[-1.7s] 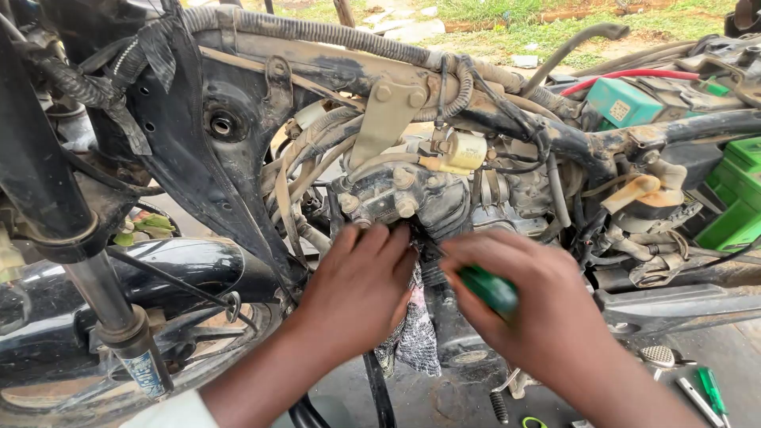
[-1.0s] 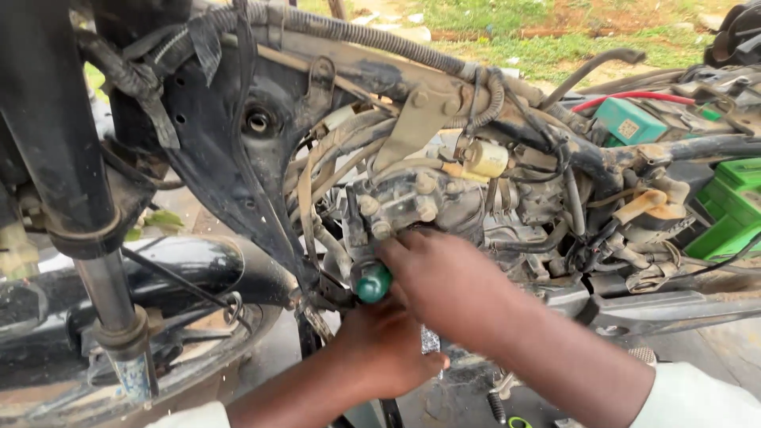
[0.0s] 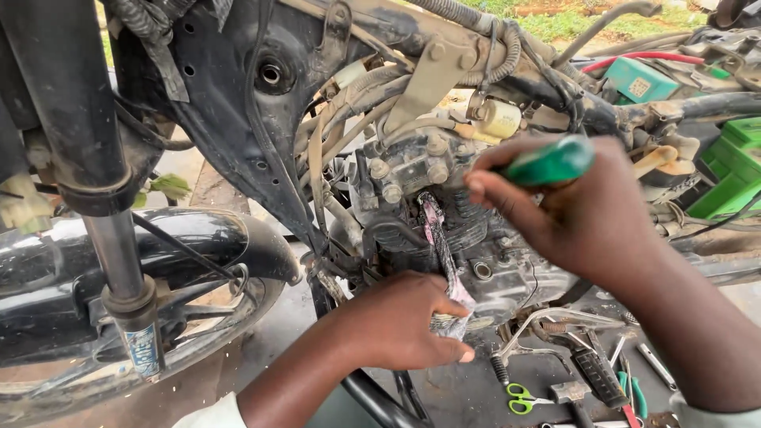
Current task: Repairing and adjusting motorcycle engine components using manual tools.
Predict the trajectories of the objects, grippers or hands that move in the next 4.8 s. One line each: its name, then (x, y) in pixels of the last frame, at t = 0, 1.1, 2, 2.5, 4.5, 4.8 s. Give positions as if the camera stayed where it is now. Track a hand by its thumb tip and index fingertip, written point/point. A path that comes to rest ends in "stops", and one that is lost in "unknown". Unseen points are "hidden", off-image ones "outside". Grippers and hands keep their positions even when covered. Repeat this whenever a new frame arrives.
short green-handled screwdriver: (535, 166) (469, 183) (504, 290) (648, 315) (541, 308) (521, 314)
patterned grey and pink rag: (446, 267) (433, 281) (425, 261) (481, 402) hidden hidden
motorcycle front fork and wheel assembly: (131, 297) (131, 297) (131, 297) (131, 297) (88, 338) (60, 284)
left hand: (468, 358)/(459, 312) (453, 309)/(450, 294) (420, 286)/(410, 290) (487, 408)/(461, 395) unknown
right hand: (473, 178)/(475, 176) (431, 205)/(437, 198) (460, 273)/(450, 247) (575, 314)/(574, 304) (511, 274)/(516, 265) (490, 273)/(493, 265)

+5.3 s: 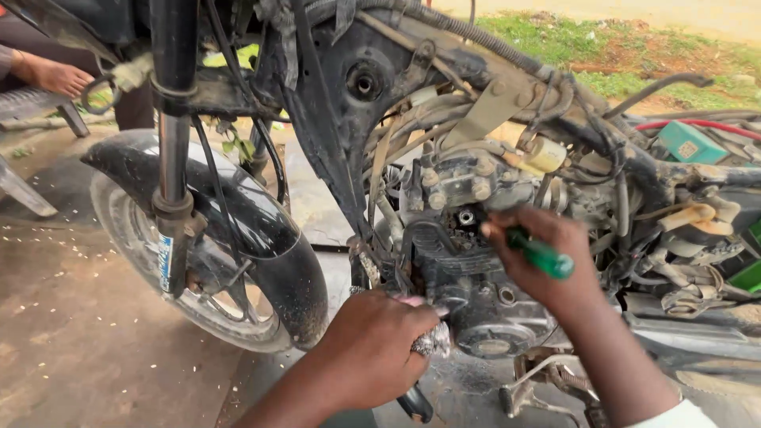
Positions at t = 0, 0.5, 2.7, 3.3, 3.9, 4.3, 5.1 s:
short green-handled screwdriver: (533, 248) (610, 200) hidden hidden hidden hidden hidden
patterned grey and pink rag: (430, 338) (425, 342) hidden hidden (577, 357) (572, 264) (512, 289)
right hand: (491, 228)/(498, 226) (502, 208)/(524, 219) unknown

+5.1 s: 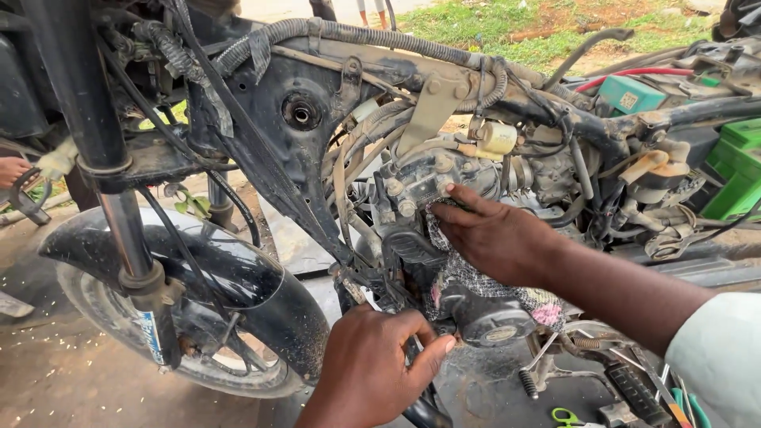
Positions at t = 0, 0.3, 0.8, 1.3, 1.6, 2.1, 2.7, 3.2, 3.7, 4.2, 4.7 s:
patterned grey and pink rag: (487, 285) (439, 257) (451, 257) (444, 246) (441, 254) (485, 263) outside outside hidden hidden hidden
small spark plug box: hidden hidden hidden hidden hidden hidden outside outside outside (564, 344) (498, 365)
left hand: (451, 345)/(423, 356) (446, 340)/(423, 347) (446, 340)/(426, 344) (443, 334)/(426, 336) (443, 333)/(417, 346) (445, 331)/(426, 340) (425, 322)/(414, 334) (428, 361)/(414, 368) (507, 424)/(477, 370) (554, 359)/(552, 344) (501, 353)/(506, 363)
right hand: (474, 255)/(448, 228) (461, 263)/(450, 235) (494, 262)/(454, 208) (478, 255)/(450, 205) (468, 247)/(449, 216) (520, 302)/(519, 301) outside outside unknown

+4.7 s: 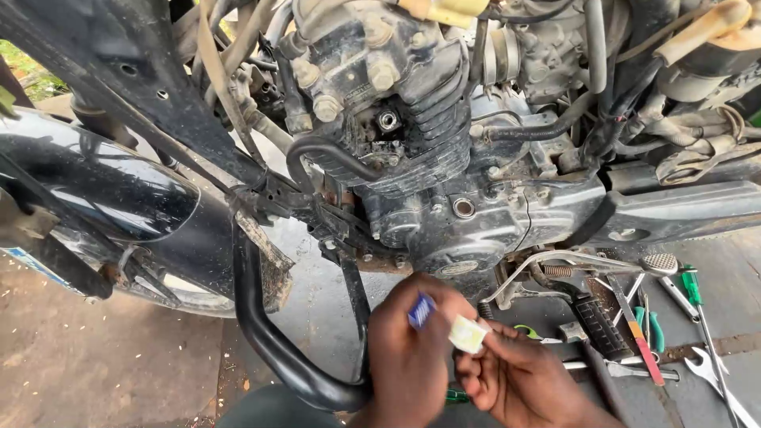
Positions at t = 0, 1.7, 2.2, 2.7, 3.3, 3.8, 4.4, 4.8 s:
small spark plug box: (445, 323) hidden (424, 336) stops
spark plug: hidden (521, 318) (499, 256) (464, 159) hidden hidden hidden hidden
left hand: (451, 306)/(462, 313) (516, 328)/(503, 314) unknown
right hand: (493, 329)/(470, 335) (536, 335)/(526, 313) unknown

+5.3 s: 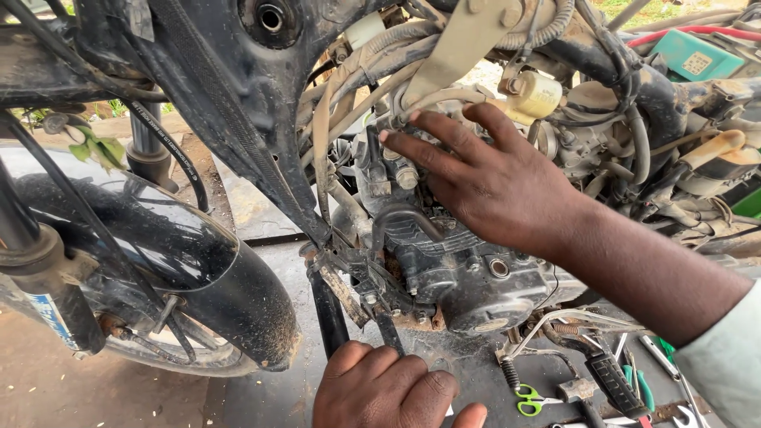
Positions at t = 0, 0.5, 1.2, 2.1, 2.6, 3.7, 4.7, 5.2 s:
left hand: (476, 407)/(427, 396) (472, 409)/(430, 397) (473, 414)/(430, 399) (472, 414)/(443, 377) (455, 202)/(447, 199) (464, 221)/(432, 216) (473, 211)/(460, 203) (452, 217)/(445, 209)
right hand: (435, 186)/(406, 152) (434, 192)/(433, 169) (435, 202)/(446, 175) (439, 209)/(463, 198) outside/(512, 400) outside (471, 210)/(470, 202) (459, 200)/(457, 204)

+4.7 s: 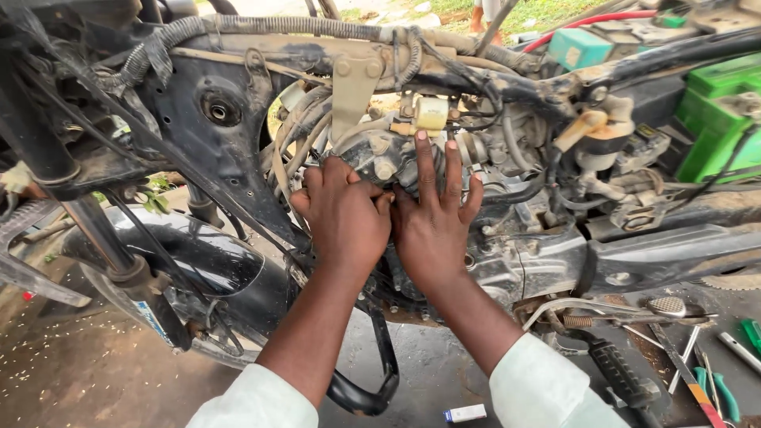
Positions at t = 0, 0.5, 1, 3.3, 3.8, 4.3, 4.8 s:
spark plug: hidden hidden hidden hidden (395, 233) (368, 222) hidden
silver ring spanner: (644, 420) (644, 420) hidden (665, 427) (640, 411) (568, 367) (409, 255)
left hand: (389, 202)/(377, 198) (379, 210)/(371, 204) (371, 206)/(368, 205) unknown
right hand: (391, 202)/(394, 196) (385, 196)/(389, 200) (390, 197)/(399, 202) outside/(639, 423) (646, 399)/(649, 398) (640, 336)/(691, 360) (471, 250)/(476, 250)

